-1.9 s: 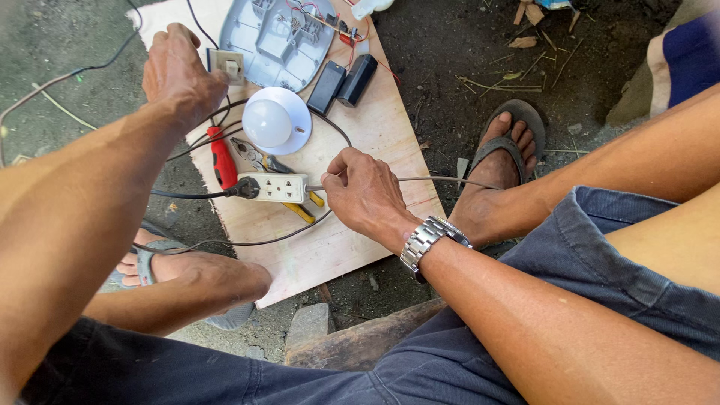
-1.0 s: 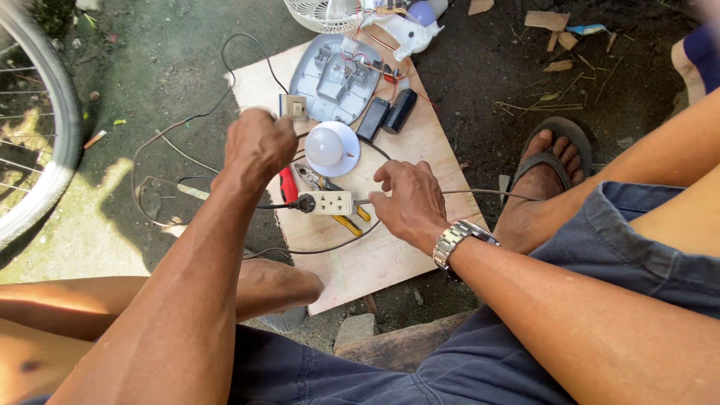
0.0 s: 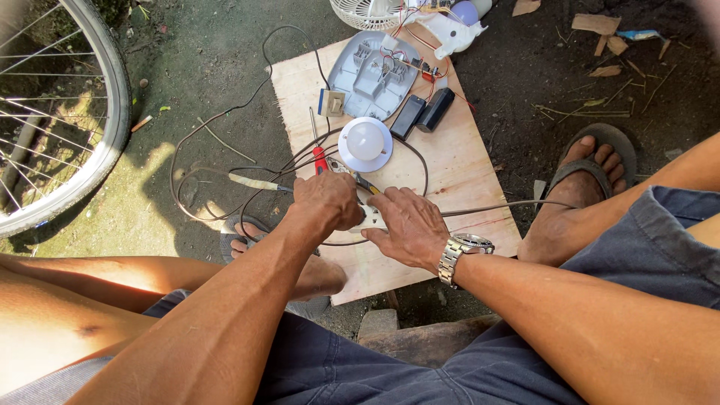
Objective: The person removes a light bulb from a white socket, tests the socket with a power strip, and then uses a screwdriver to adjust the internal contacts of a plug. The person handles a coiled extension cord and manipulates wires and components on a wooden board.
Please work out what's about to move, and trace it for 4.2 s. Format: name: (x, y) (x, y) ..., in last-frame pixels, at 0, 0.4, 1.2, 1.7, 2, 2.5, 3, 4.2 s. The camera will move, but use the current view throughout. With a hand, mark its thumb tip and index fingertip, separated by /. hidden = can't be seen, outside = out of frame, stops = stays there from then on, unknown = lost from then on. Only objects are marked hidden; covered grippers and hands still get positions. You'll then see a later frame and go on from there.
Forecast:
white light bulb: (363, 141) (363, 141) (359, 146) (379, 172) (381, 169) (367, 179) (379, 174) (377, 175)
round white lamp socket: (366, 146) (366, 146) (366, 146) (396, 180) (398, 190) (393, 184) (398, 184) (392, 181)
white power strip: (371, 217) (393, 221) (409, 249) stops
black plug with cord: (351, 214) (343, 194) hidden hidden hidden (316, 227) stops
left hand: (353, 214)/(344, 201) (337, 192)/(326, 184) (360, 171)/(370, 119) (375, 193)/(394, 153) (388, 188)/(392, 150) (380, 130)/(354, 176) (384, 184)/(384, 151) (395, 150)/(361, 184)
right hand: (365, 234)/(371, 200) (394, 238)/(397, 213) (393, 203)/(405, 190) (381, 209)/(397, 139) (384, 198)/(392, 167) (382, 199)/(390, 165) (380, 198)/(395, 165) (384, 192)/(391, 161)

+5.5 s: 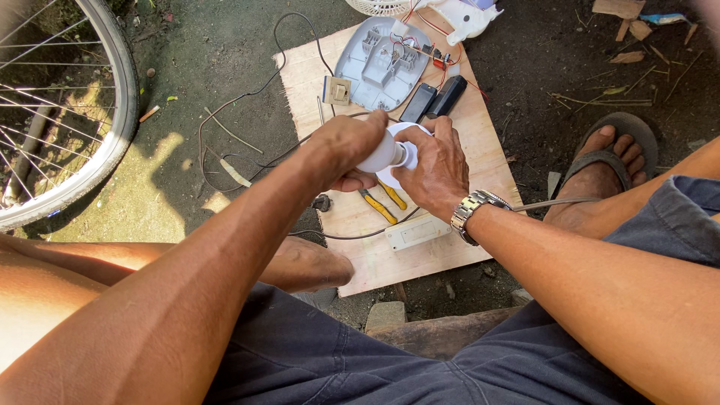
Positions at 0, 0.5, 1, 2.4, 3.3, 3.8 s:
white light bulb: (378, 152) (388, 142) (403, 118) outside outside outside
round white lamp socket: (406, 156) (411, 170) (412, 166) (696, 58) stops
left hand: (385, 113)/(380, 155) (400, 115)/(385, 146) (408, 118)/(395, 115) unknown
right hand: (396, 174)/(397, 141) (408, 181)/(415, 157) (413, 161)/(424, 144) outside/(516, 6) unknown

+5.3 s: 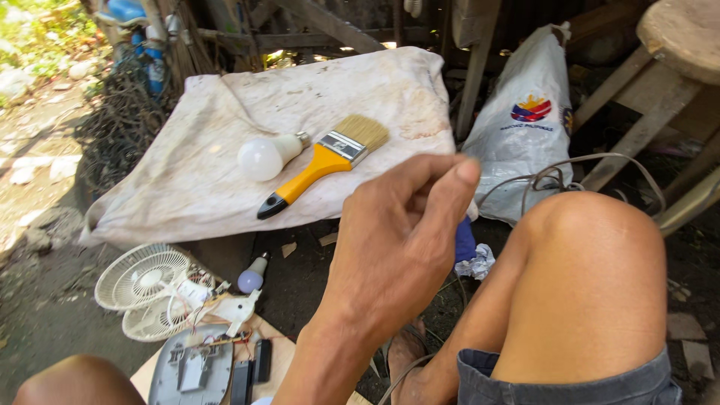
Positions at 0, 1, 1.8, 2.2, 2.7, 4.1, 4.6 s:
coiled beige extension cord: hidden (369, 350) outside outside outside (333, 349) (343, 325)
beige two-prong plug: hidden hidden (207, 334) hidden hidden hidden (261, 320)
left hand: (463, 173)/(461, 180) (341, 398)/(343, 402) (156, 338)/(216, 315) (239, 324)/(274, 312) (253, 337)/(252, 352) (315, 306)/(316, 315) (239, 354)/(252, 356)
right hand: (470, 77)/(476, 77) (355, 282)/(363, 236) (368, 340)/(343, 261) outside/(286, 364) outside (326, 272)/(323, 275) (342, 254)/(354, 250)

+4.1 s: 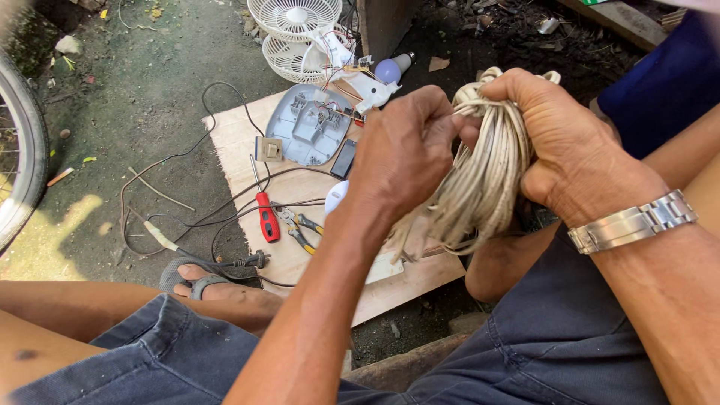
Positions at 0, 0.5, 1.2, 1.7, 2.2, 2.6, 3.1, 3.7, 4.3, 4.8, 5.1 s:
coiled beige extension cord: (478, 169) (522, 140) (521, 156) (499, 163) (503, 113) (516, 121) stops
beige two-prong plug: hidden (396, 91) (382, 10) (350, 56) (354, 59) (370, 115) (370, 128) (358, 138) (368, 143) (382, 144) (379, 149)
red-handled screwdriver: (267, 214) (267, 214) (267, 214) (267, 214) (267, 214) (267, 214) (267, 214) (267, 214) (268, 198) (265, 204) (275, 197)
left hand: (460, 115)/(449, 130) (353, 120)/(364, 132) (342, 74)/(366, 71) (321, 92)/(331, 82) (320, 88)/(331, 76) (347, 140)/(355, 134) (352, 177)/(356, 163) (254, 144)/(263, 147) (275, 195)/(260, 199) (273, 195)/(257, 206) (279, 189)/(279, 212)
right hand: (486, 84)/(475, 90) (510, 76)/(521, 83) (468, 188)/(533, 142) (485, 177)/(517, 156) (510, 146)/(549, 125) (427, 107)/(423, 128) (387, 123)/(366, 134) (371, 138)/(351, 141) (363, 163)/(367, 134) (378, 154)/(377, 135) (385, 145)/(374, 155)

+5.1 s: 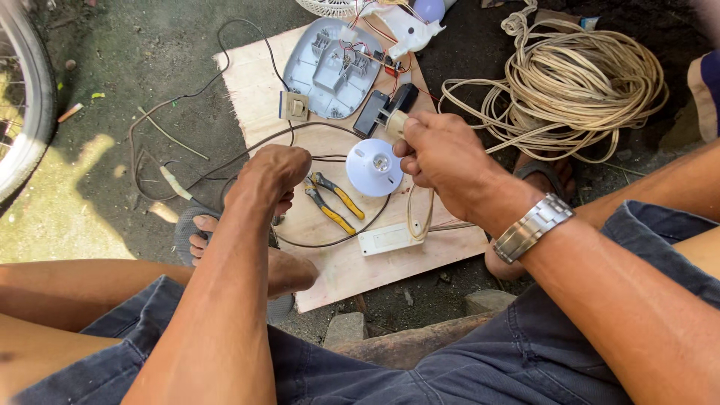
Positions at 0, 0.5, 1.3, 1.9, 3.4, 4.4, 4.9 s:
beige two-prong plug: (399, 125) (410, 112) (408, 121) (410, 117) (408, 127) (404, 144) (404, 140)
red-handled screwdriver: (286, 173) (323, 152) (345, 178) (343, 175) (343, 183) (342, 190) (343, 183)
left hand: (290, 165)/(290, 190) (316, 150)/(315, 170) (349, 184)/(332, 198) (343, 182)/(331, 193) (351, 201)/(325, 196) (354, 198)/(322, 204) (344, 189)/(316, 212)
right hand: (407, 120)/(394, 131) (426, 108)/(406, 117) (423, 114)/(396, 129) (421, 114)/(399, 108) (419, 126)/(419, 135) (412, 143)/(415, 151) (412, 143)/(414, 148)

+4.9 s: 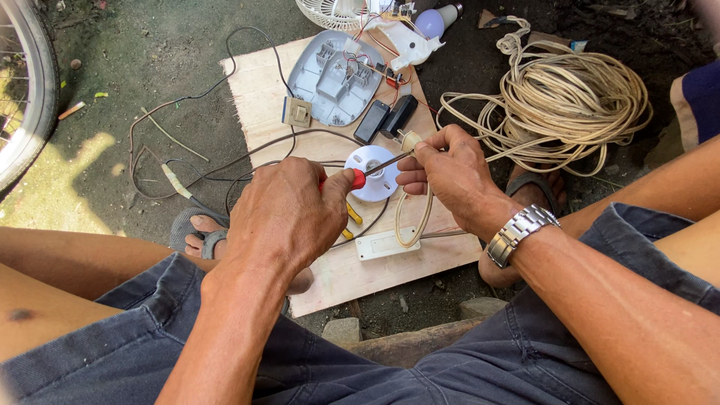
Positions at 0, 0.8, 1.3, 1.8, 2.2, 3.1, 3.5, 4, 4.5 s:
left hand: (354, 183)/(326, 205) (351, 185)/(321, 190) (347, 175)/(328, 195) (344, 167)/(317, 199) (337, 165)/(317, 198) (346, 196)/(318, 179) (341, 183)/(321, 202) (346, 187)/(322, 201) (350, 178)/(327, 192)
right hand: (419, 144)/(420, 149) (418, 140)/(418, 145) (421, 141)/(419, 145) (421, 142)/(418, 144) (424, 139)/(419, 142) (420, 132)/(421, 135) (415, 142)/(418, 146) (416, 144)/(415, 150) (419, 148)/(416, 151)

